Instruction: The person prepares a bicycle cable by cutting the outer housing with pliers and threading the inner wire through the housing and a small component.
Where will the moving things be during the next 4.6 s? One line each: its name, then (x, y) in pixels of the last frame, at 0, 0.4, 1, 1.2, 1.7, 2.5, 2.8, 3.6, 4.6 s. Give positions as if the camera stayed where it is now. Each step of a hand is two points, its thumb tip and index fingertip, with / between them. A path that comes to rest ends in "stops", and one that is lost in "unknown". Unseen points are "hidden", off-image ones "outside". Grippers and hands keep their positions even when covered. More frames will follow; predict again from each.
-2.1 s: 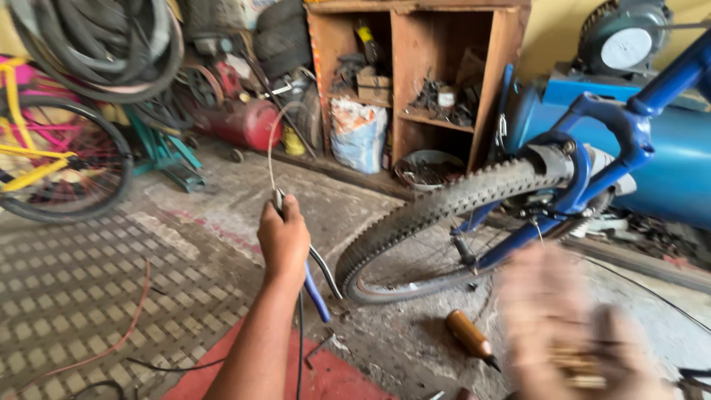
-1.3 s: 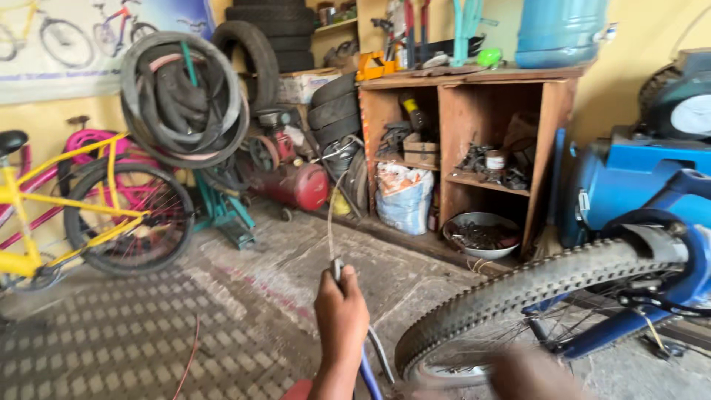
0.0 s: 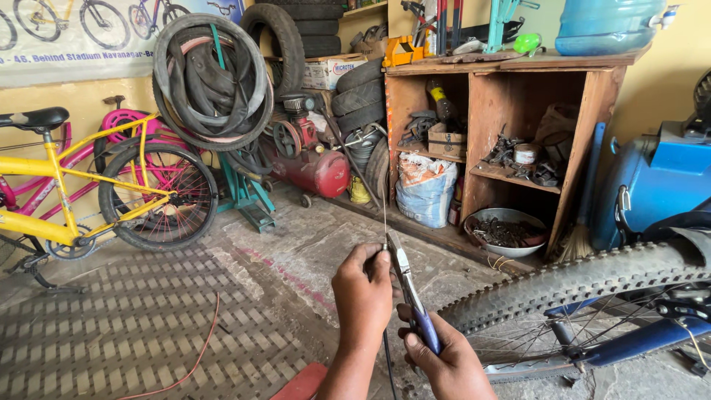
blue-handled pliers: (412, 294) (415, 297) (417, 294) (422, 293) (423, 301) (430, 277) (432, 281) (449, 289) (453, 297)
black cable housing with inner wire: (384, 249) (389, 250) (391, 251) (398, 251) (402, 252) (406, 239) (412, 246) (431, 256) (435, 259)
left hand: (385, 253)/(390, 254) (390, 253)/(393, 255) (390, 253)/(391, 259) (394, 254)/(394, 257) (396, 257)/(397, 258) (406, 239)/(404, 244) (407, 243)/(409, 246) (428, 254)/(427, 257) (429, 251)/(430, 254)
right hand: (406, 337)/(401, 314) (409, 337)/(404, 320) (412, 339)/(410, 323) (415, 353)/(415, 319) (429, 374)/(413, 324) (420, 327)/(431, 314) (422, 322)/(435, 312) (436, 334)/(443, 321) (444, 352)/(438, 322)

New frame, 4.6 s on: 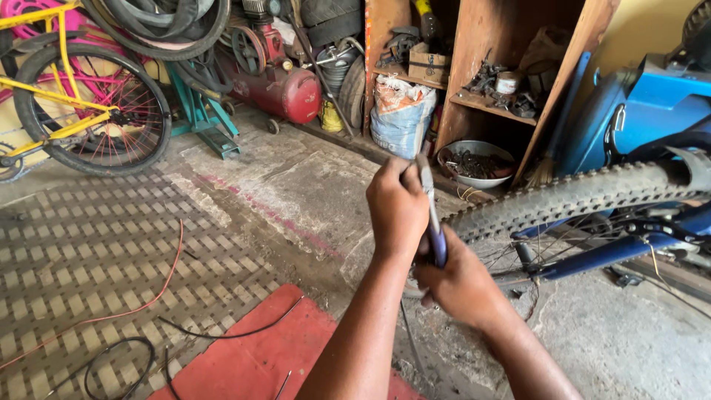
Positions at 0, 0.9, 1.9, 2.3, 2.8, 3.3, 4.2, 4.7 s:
blue-handled pliers: (432, 213) (435, 209) (424, 196) (422, 189) (422, 187) (422, 187) (426, 180) (426, 173)
black cable housing with inner wire: (416, 172) (412, 164) (400, 147) (397, 142) (397, 142) (396, 143) (403, 139) (402, 130)
left hand: (409, 163)/(409, 167) (406, 159)/(407, 165) (398, 145)/(399, 151) (394, 144)/(398, 145) (394, 142)/(395, 152) (395, 144)/(393, 153) (400, 142)/(400, 147) (402, 131)/(400, 141)
right hand: (420, 268)/(414, 239) (426, 269)/(414, 244) (409, 250)/(400, 218) (410, 255)/(400, 233) (409, 242)/(403, 211) (410, 239)/(409, 224) (409, 237)/(403, 215) (409, 230)/(403, 196)

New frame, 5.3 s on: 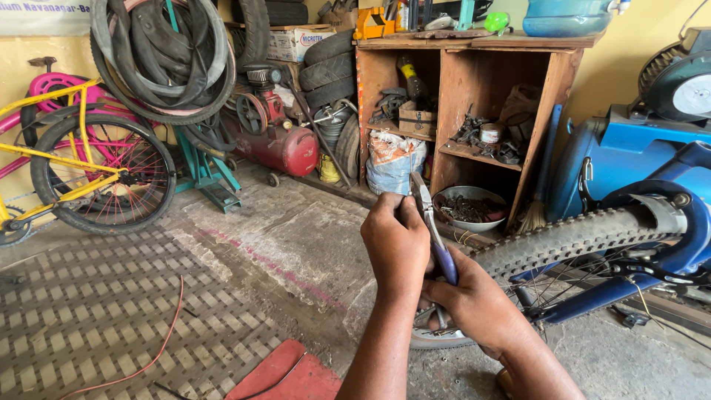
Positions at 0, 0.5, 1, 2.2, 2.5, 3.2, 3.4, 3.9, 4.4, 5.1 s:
blue-handled pliers: (433, 233) (434, 247) (434, 251) (462, 211) (397, 265) (433, 233) (422, 240) (451, 246) (463, 231) (445, 272)
black cable housing with inner wire: (409, 198) (407, 201) (406, 205) (383, 182) (336, 205) (303, 204) (303, 199) (306, 198) (337, 215) (259, 186)
left hand: (409, 198)/(408, 206) (405, 203)/(404, 211) (405, 206)/(405, 214) (384, 179)/(394, 189) (282, 143)/(302, 141) (230, 157)/(241, 140) (249, 155)/(259, 142) (282, 171)/(279, 157) (290, 185)/(286, 176) (261, 173)/(268, 167)
right hand: (424, 289)/(416, 258) (427, 306)/(414, 286) (426, 313)/(411, 289) (439, 250)/(432, 237) (394, 301)/(404, 305) (430, 277)/(434, 278) (422, 285)/(428, 291) (442, 285)/(445, 287) (449, 277)/(456, 287) (437, 303)/(440, 293)

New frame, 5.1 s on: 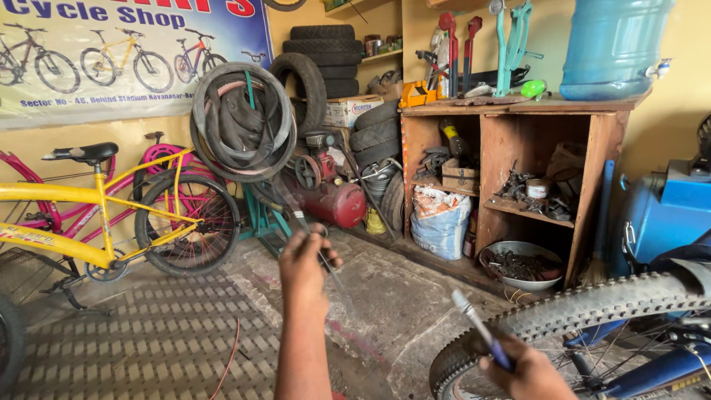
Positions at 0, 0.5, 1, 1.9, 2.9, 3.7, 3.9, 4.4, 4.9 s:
blue-handled pliers: (483, 331) (450, 276) (455, 280) (434, 289) (219, 339) (176, 379) (177, 378) (180, 380) (177, 389)
black cable housing with inner wire: (314, 244) (393, 230) (421, 235) (398, 251) (141, 343) (130, 357) stops
left hand: (316, 233)/(322, 229) (399, 234)/(407, 230) (420, 241)/(428, 230) (395, 250)/(406, 238) (147, 356)/(157, 352) (129, 363)/(142, 360) (124, 360)/(132, 357) (126, 359)/(138, 354) (123, 363)/(131, 364)
right hand: (476, 363)/(479, 353) (446, 321)/(442, 301) (447, 322)/(438, 307) (437, 335)/(426, 316) (217, 386)/(222, 371) outside outside outside outside

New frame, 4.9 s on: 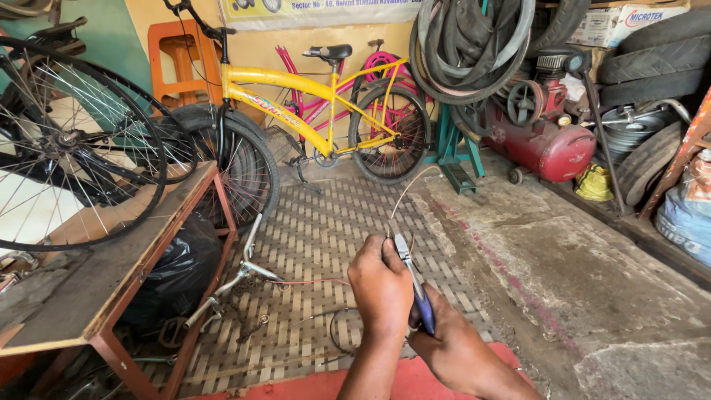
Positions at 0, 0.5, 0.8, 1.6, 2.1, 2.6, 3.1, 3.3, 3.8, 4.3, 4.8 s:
black cable housing with inner wire: (389, 236) (379, 229) (382, 227) (373, 228) (383, 229) (385, 230) (381, 232) (385, 229) stops
left hand: (386, 241)/(390, 245) (376, 233)/(381, 235) (380, 232)/(385, 234) (371, 232)/(375, 234) (381, 234)/(386, 239) (383, 233)/(387, 237) (381, 236)/(384, 239) (383, 234)/(388, 239) stops
right hand: (412, 336)/(404, 300) (413, 341)/(404, 310) (395, 332)/(390, 287) (402, 336)/(391, 293) (397, 332)/(392, 290) (394, 334)/(395, 283) (406, 344)/(394, 290) (395, 335)/(394, 295) (409, 339)/(394, 283) (408, 336)/(395, 276) (407, 343)/(399, 301)

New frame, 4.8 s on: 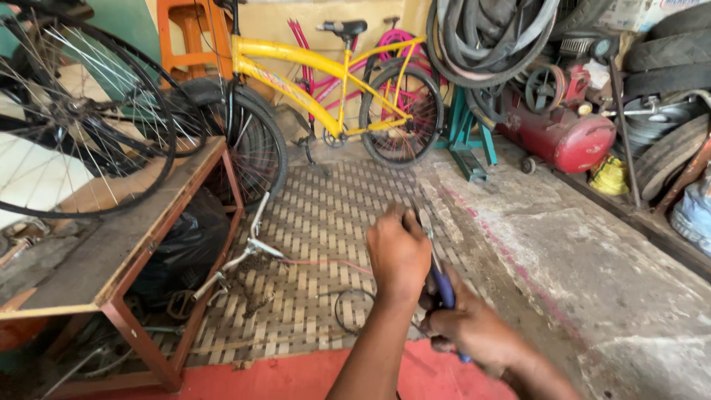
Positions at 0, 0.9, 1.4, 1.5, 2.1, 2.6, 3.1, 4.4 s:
blue-handled pliers: (435, 264) (436, 262) (453, 259) (469, 251) (475, 248) (466, 266) (463, 265) (435, 265)
black cable housing with inner wire: (409, 211) (378, 211) (399, 228) (421, 219) (428, 218) (418, 216) (383, 220) (414, 221)
left hand: (409, 213)/(410, 221) (378, 202)/(385, 208) (393, 204)/(397, 204) (425, 230)/(426, 225) (441, 228)/(439, 224) (426, 223)/(426, 214) (384, 217)/(392, 212) (412, 225)/(413, 226)
right hand: (426, 328)/(419, 286) (421, 295)/(418, 288) (437, 286)/(446, 301) (450, 278)/(455, 293) (456, 273)/(458, 289) (448, 291)/(460, 307) (449, 294)/(450, 292) (426, 305)/(433, 299)

